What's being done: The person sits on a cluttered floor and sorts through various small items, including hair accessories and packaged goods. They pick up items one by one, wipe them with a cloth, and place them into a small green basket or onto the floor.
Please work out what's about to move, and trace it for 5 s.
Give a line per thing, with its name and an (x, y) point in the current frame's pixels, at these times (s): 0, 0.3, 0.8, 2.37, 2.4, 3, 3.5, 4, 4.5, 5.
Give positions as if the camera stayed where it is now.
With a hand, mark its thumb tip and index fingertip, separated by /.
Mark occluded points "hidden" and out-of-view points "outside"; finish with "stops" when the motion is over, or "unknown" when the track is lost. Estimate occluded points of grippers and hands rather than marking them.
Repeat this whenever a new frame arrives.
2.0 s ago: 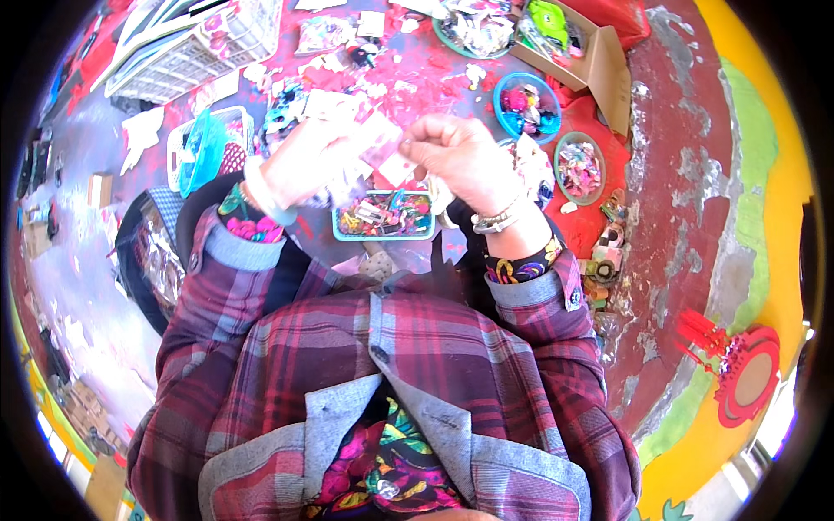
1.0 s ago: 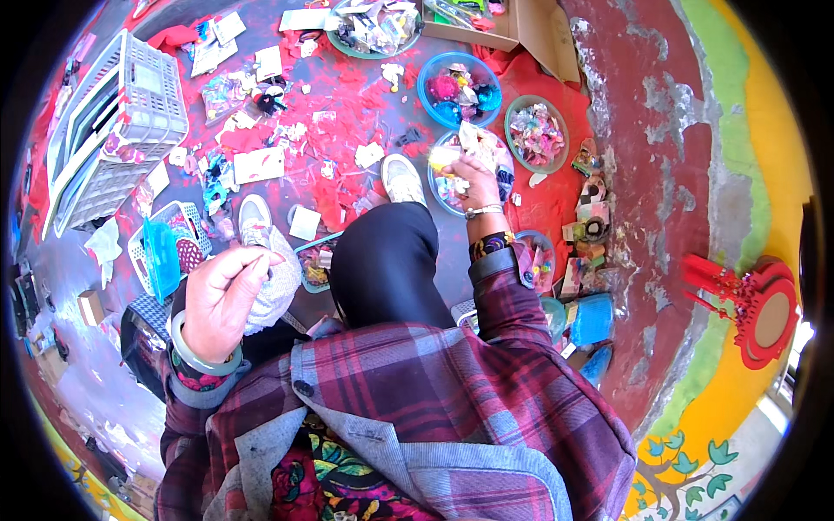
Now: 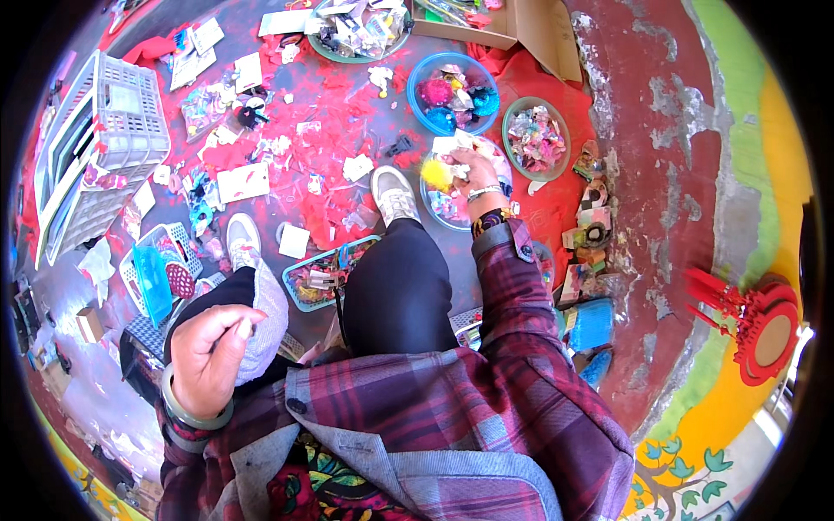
lavender cloth: (266, 319) (256, 326) (229, 310) (235, 322) (236, 321) (241, 320) (239, 328) (248, 334) (258, 310) (253, 272)
small white hair clip packet: (456, 167) (512, 169) (443, 155) (462, 134) (466, 139) (487, 155) (510, 174) (511, 202) (559, 294) hidden
left hand: (242, 323)/(251, 317) (236, 333)/(245, 324) (235, 347)/(245, 333) (216, 355)/(226, 344) (216, 354)/(225, 344) (220, 353)/(229, 339) (217, 349)/(227, 338) (221, 338)/(230, 328) (242, 283)/(248, 270) (242, 233)/(244, 220)
right hand: (456, 152)/(455, 150) (516, 158)/(516, 161) (440, 138)/(439, 136) (466, 140)/(468, 139) (472, 143)/(474, 142) (485, 164)/(492, 159) (512, 177)/(509, 172) (518, 214)/(521, 200) (554, 305)/(557, 297) (498, 360)/(499, 359)

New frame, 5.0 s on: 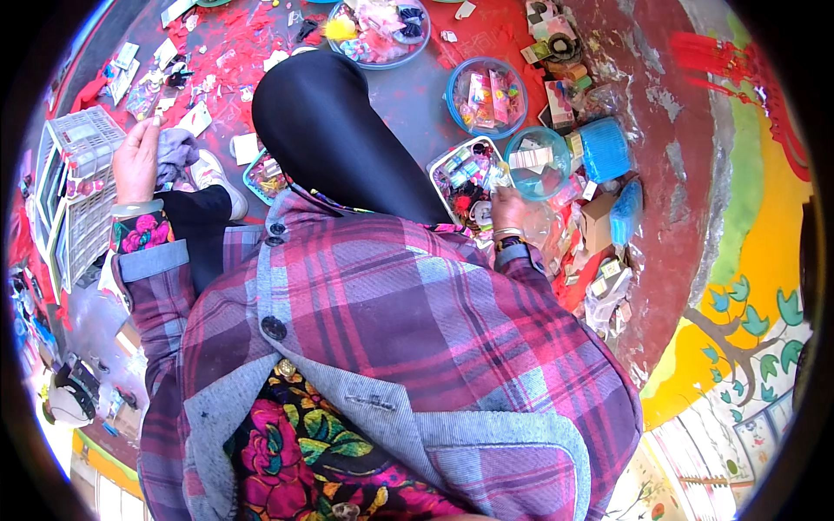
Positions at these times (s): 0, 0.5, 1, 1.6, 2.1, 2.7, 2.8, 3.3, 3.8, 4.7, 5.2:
lavender cloth: (176, 154) (171, 161) (111, 243) (116, 225) (122, 217) (125, 213) (124, 214) (120, 218) (121, 220) (118, 230) (116, 230)
thin hair clip: hidden hidden hidden hidden hidden hidden (238, 93) (232, 87) (239, 110) (257, 161) hidden
left hand: (154, 123)/(159, 118) (151, 131)/(150, 128) (80, 252)/(87, 236) (121, 267)/(106, 246) (120, 260)/(109, 238) (120, 258)/(112, 235) (120, 257)/(112, 235) (106, 258)/(112, 248) (119, 260)/(110, 240) (117, 269)/(105, 252) (112, 265)/(105, 250)
right hand: (496, 194)/(498, 193) (488, 192)/(491, 193) (470, 39)/(474, 41) (240, 72)/(227, 79) (290, 42)/(283, 44) (252, 105)/(248, 105) (249, 99)/(246, 100) (240, 84)/(240, 84) (237, 77)/(228, 72) (265, 157)/(262, 157) (204, 123)/(197, 108)

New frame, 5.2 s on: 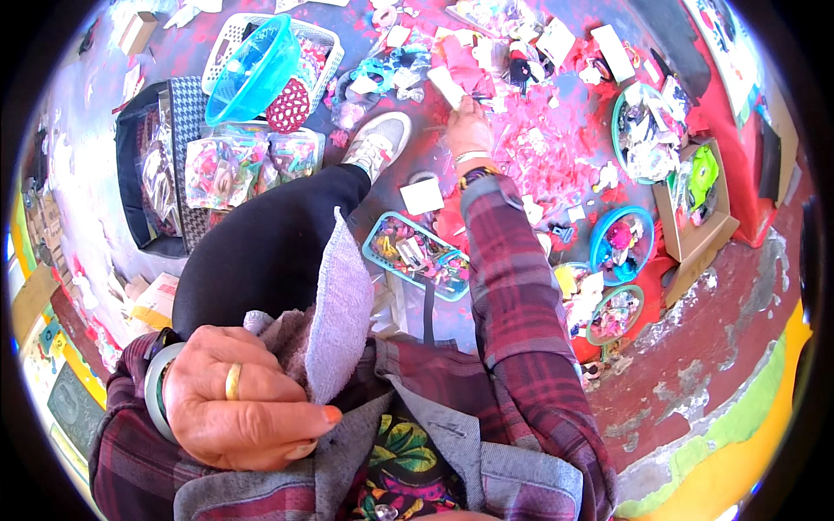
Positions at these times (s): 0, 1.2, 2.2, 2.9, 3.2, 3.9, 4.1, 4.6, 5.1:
lavender cloth: (338, 310) (361, 319) (415, 365) (435, 217) (412, 226) (404, 300) (401, 344) (395, 465) (313, 289)
long pink accessory card with white back: (447, 87) (502, 127) (559, 418) (436, 422) (478, 378) (507, 355) (507, 355) hidden hidden
left hand: (312, 433)/(328, 412) (326, 449)/(346, 425) (426, 369)/(440, 331) (501, 188)/(498, 172) (468, 195)/(466, 177) (434, 294)/(433, 260) (411, 342)/(419, 308) (364, 474)/(384, 456) (265, 412)/(290, 387)
right hand: (451, 115)/(471, 97) (521, 146)/(520, 137) (553, 434)/(552, 429) (431, 433)/(433, 427) (474, 393)/(474, 387) (511, 377)/(513, 375) (543, 372)/(535, 370) (601, 186)/(599, 176) (502, 78)/(521, 63)

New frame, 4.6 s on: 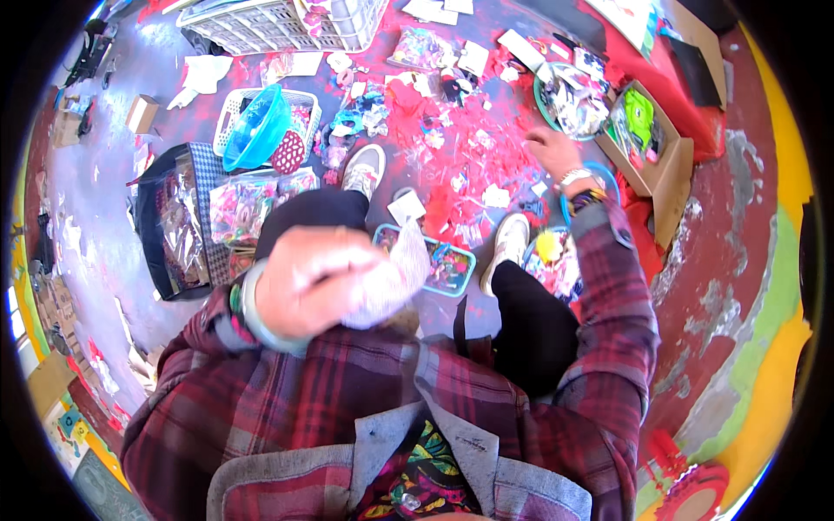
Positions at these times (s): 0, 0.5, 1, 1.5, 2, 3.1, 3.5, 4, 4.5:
lavender cloth: (391, 277) (326, 174) (343, 184) (367, 186) (367, 191) (361, 192) (368, 183) (373, 160) (351, 138)
black fuzzy hair tie: (452, 89) (447, 88) (468, 120) (474, 124) (486, 127) (456, 155) stops
black patterned hair accessory: hidden hidden (469, 135) (472, 153) (473, 157) (492, 177) (575, 101) hidden hidden
left hand: (364, 275)/(383, 282) (293, 223)/(311, 211) (310, 234)/(326, 223) (340, 233)/(352, 224) (334, 234)/(347, 228) (319, 223)/(328, 237) (323, 214)/(337, 224) (332, 187)/(346, 184) (314, 148)/(322, 153)
right hand: (530, 140)/(528, 135) (443, 101)/(454, 86) (481, 134)/(477, 117) (481, 124)/(474, 121) (497, 123)/(482, 128) (507, 159)/(497, 163) (567, 97)/(574, 99) (561, 92)/(567, 83) (506, 67)/(514, 62)

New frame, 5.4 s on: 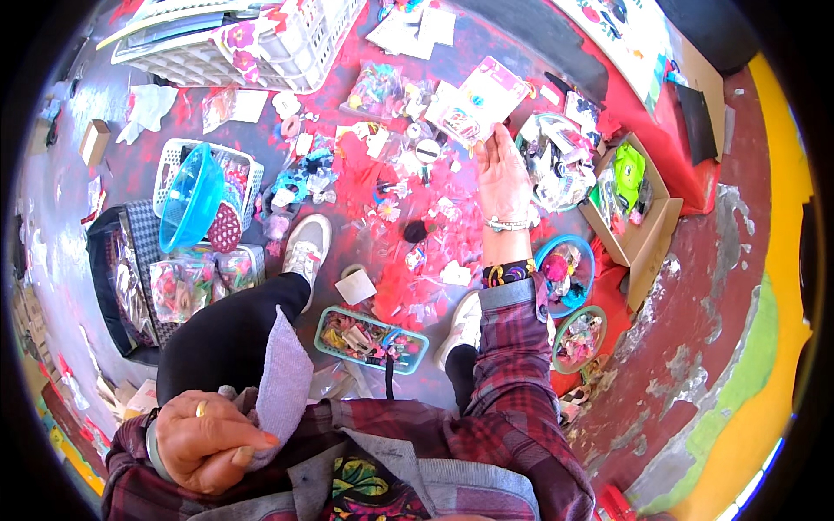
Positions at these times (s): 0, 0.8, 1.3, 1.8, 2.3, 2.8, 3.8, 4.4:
lavender cloth: (283, 378) (271, 376) (248, 301) (207, 214) (197, 251) (248, 369) (307, 408) (305, 403)
long pink accessory card with white back: (480, 102) (438, 190) (438, 199) stops
white packet of black clips: hidden (438, 24) (438, 24) (438, 24) (435, 37) (444, 213) (480, 206) (480, 206)
white packet with gold clip: hidden (395, 34) (395, 34) (395, 34) (421, 49) (481, 221) (453, 252) (450, 244)
left hand: (251, 452)/(262, 442) (243, 447)/(258, 431) (209, 375)/(230, 366) (152, 250)/(172, 259) (152, 312)/(168, 301) (207, 422)/(224, 413) (260, 460)/(286, 451) (259, 459)/(281, 451)
right hand: (515, 147)/(502, 129) (468, 193)/(459, 193) (434, 93)/(441, 63) (416, 52)/(410, 30) (450, 77)/(438, 55) (487, 242)/(480, 229) (470, 261)/(479, 239) (461, 253)/(464, 251)

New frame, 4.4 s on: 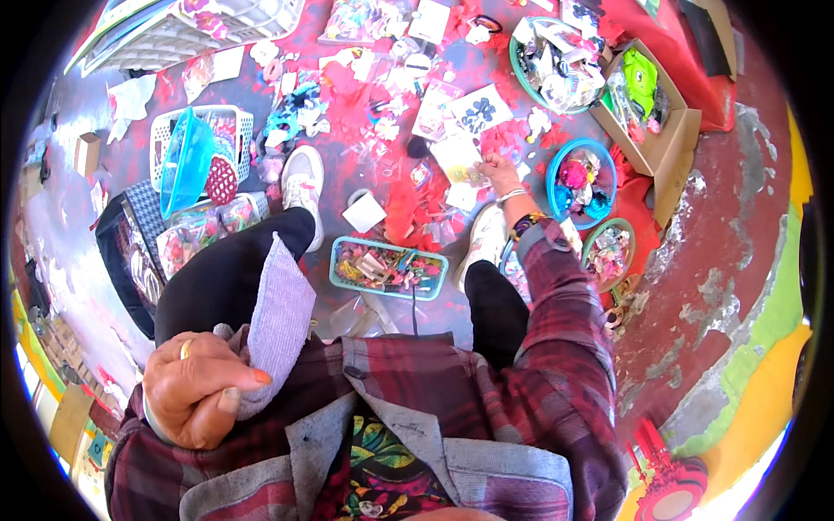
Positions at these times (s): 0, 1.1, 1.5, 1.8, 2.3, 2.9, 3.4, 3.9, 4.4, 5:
lavender cloth: (279, 317) (280, 316) (269, 294) (264, 322) (290, 297) (328, 279) (377, 351) (294, 300) (306, 309) (297, 302)
white packet with gold clip: (457, 158) (464, 155) (476, 120) (511, 143) (554, 305) (603, 372) hidden hidden hidden hidden
small white accessory card: (461, 197) (461, 197) (461, 197) (461, 197) (461, 197) (461, 197) (461, 197) (455, 195) (460, 178) (456, 182)
left hand: (234, 389)/(253, 375) (241, 381)/(257, 367) (224, 372)/(244, 362) (199, 358)/(216, 345) (230, 264)/(258, 257) (304, 241)/(312, 231) (342, 381)/(356, 365) (275, 394)/(278, 367) (278, 394)/(288, 372) (270, 395)/(280, 378)
right hand: (471, 167)/(475, 165) (479, 141)/(476, 136) (488, 96)/(480, 93) (523, 129)/(523, 123) (548, 316)/(551, 316) (586, 356)/(586, 352) (523, 208)/(523, 194) (468, 202)/(467, 185) (474, 185)/(467, 185) (454, 183)/(450, 178)

